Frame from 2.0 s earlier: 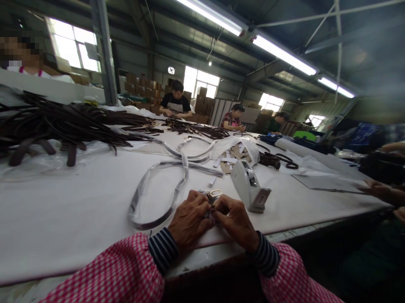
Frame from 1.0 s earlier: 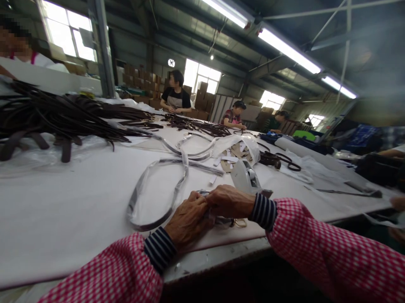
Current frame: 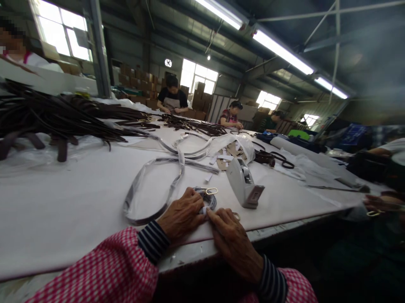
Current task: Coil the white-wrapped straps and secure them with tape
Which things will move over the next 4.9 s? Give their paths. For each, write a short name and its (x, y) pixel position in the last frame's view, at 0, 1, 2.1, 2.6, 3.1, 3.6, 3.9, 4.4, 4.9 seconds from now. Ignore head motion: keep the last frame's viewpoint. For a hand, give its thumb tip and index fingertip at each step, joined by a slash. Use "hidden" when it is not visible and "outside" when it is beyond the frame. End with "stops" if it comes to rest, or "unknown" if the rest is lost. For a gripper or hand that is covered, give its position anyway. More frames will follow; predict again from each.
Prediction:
coiled white-wrapped strap with gold clasps: (207, 201) (205, 200) (205, 198) (202, 193) stops
piece of clear tape: hidden hidden (260, 186) (266, 197) (218, 195) (203, 196) (203, 196) (202, 195) hidden
left hand: (206, 215)/(202, 215) (205, 210)/(200, 213) (205, 209)/(199, 212) (203, 200)/(198, 202) stops
right hand: (215, 230)/(202, 211) (256, 183)/(257, 187) (262, 187)/(267, 189) (257, 196)/(265, 196) (221, 198)/(227, 194) (205, 197)/(210, 193) (207, 196)/(210, 191) (206, 196)/(208, 193) (204, 195)/(209, 197)

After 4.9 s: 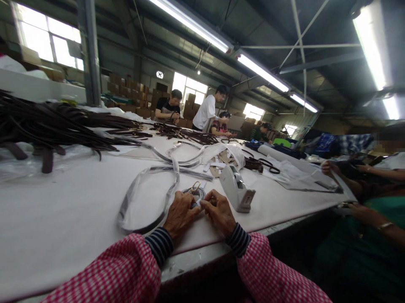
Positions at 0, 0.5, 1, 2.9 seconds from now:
coiled white-wrapped strap with gold clasps: (197, 197) (193, 191) (187, 188) hidden
left hand: (199, 207)/(195, 207) (197, 199)/(193, 204) (190, 189)/(186, 196) unknown
right hand: (202, 201)/(206, 203) (197, 193)/(203, 195) (194, 188)/(198, 186) (188, 202)/(186, 198)

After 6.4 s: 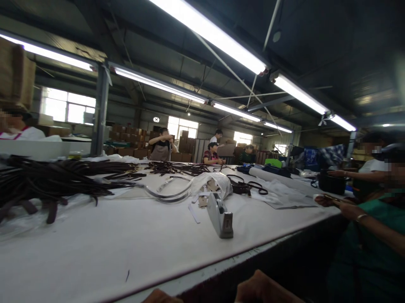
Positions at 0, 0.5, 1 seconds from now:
long white-wrapped strap: hidden outside (207, 290)
right hand: outside outside (230, 277)/(230, 270)

